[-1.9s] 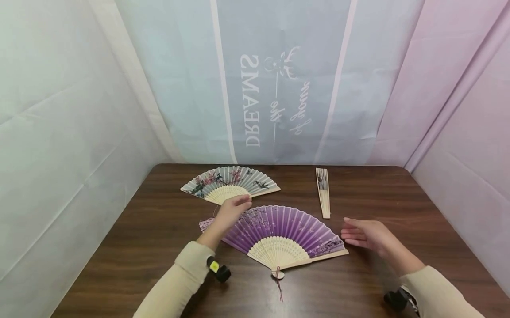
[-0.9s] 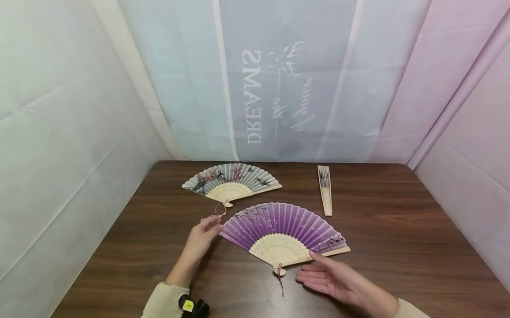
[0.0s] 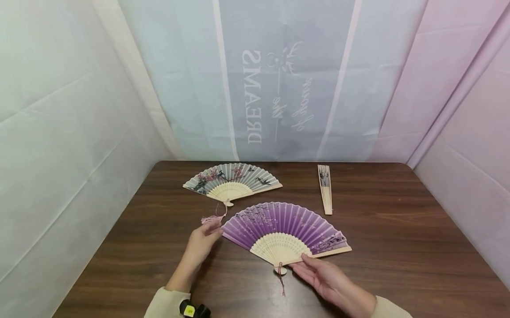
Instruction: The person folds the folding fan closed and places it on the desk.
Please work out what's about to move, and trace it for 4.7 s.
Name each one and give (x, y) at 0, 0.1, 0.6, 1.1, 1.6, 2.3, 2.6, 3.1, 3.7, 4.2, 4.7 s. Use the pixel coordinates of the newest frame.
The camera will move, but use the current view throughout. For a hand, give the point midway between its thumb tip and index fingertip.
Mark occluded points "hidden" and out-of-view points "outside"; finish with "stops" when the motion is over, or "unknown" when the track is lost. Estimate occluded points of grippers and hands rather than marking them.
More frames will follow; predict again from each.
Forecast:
purple folding fan: (282, 230) (281, 228) (282, 219) (277, 211) (274, 205) (276, 203) (277, 202) (277, 203) stops
left hand: (223, 229) (222, 227) (220, 225) (233, 224) (246, 221) (249, 215) (250, 213) (252, 212) (257, 211) (260, 210) (263, 209)
right hand: (303, 260) (303, 260) (306, 254) (302, 244) (299, 236) (301, 230) (299, 227) (296, 225) stops

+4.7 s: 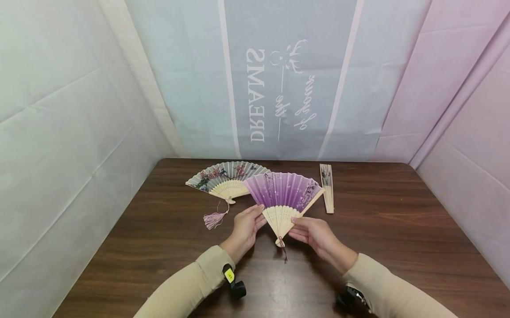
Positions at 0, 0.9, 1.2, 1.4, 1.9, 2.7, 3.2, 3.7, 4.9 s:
purple folding fan: (281, 205) (282, 206) (282, 208) (282, 209) (283, 209) (283, 210) (283, 211) (284, 213) (285, 215)
left hand: (265, 208) (269, 208) (270, 209) (270, 210) (270, 211) (274, 212) (274, 212) (276, 214) (281, 216)
right hand: (295, 223) (294, 224) (293, 226) (292, 227) (291, 227) (289, 228) (289, 228) (289, 231) (287, 233)

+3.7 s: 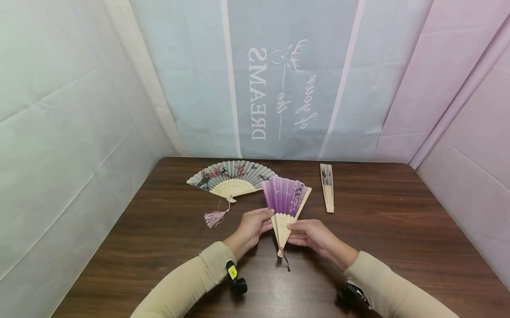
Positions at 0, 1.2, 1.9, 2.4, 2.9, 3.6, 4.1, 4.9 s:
left hand: (277, 213) (282, 214) (283, 217) (284, 218) (286, 220) stops

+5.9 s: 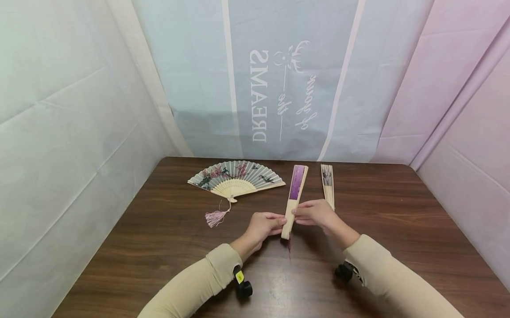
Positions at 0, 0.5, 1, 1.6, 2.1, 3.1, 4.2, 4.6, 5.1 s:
purple folding fan: (293, 201) (294, 192) (292, 187) stops
left hand: (291, 221) (295, 212) (294, 202) (294, 202) (294, 203) (235, 175) (185, 179) stops
right hand: (297, 212) (299, 200) (297, 200) (298, 200) (298, 201) (276, 194) (260, 192) (257, 191) (254, 191)

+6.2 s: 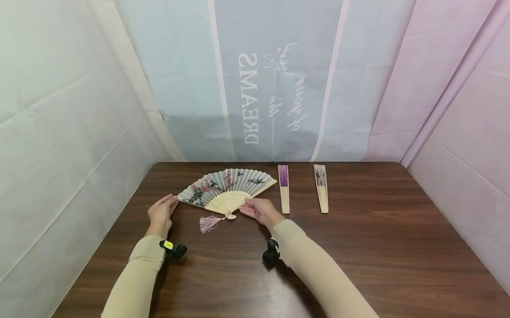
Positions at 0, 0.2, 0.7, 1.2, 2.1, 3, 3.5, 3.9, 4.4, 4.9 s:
gray floral folding fan with pink tassel: (228, 190) (230, 193) (242, 192) (257, 192) (272, 190) (273, 192) (274, 195) stops
left hand: (175, 197) (177, 197) (191, 197) (208, 192) (239, 203) (237, 205) (240, 204) (241, 204) (243, 203) (246, 202)
right hand: (248, 201) (250, 203) (262, 205) (280, 209) (300, 212) stops

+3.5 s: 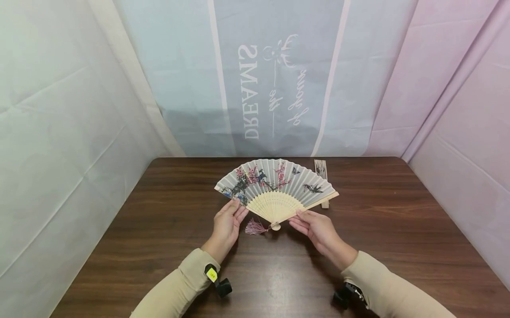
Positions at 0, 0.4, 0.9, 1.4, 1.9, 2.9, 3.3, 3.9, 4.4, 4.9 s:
gray floral folding fan with pink tassel: (274, 191) (274, 192) (274, 193) (275, 193) (274, 195) (274, 200) stops
left hand: (240, 201) (241, 201) (243, 199) (246, 198) (247, 198) (252, 200) (253, 201) (256, 199) stops
right hand: (301, 214) (300, 214) (298, 213) (298, 212) (295, 213) (292, 217) stops

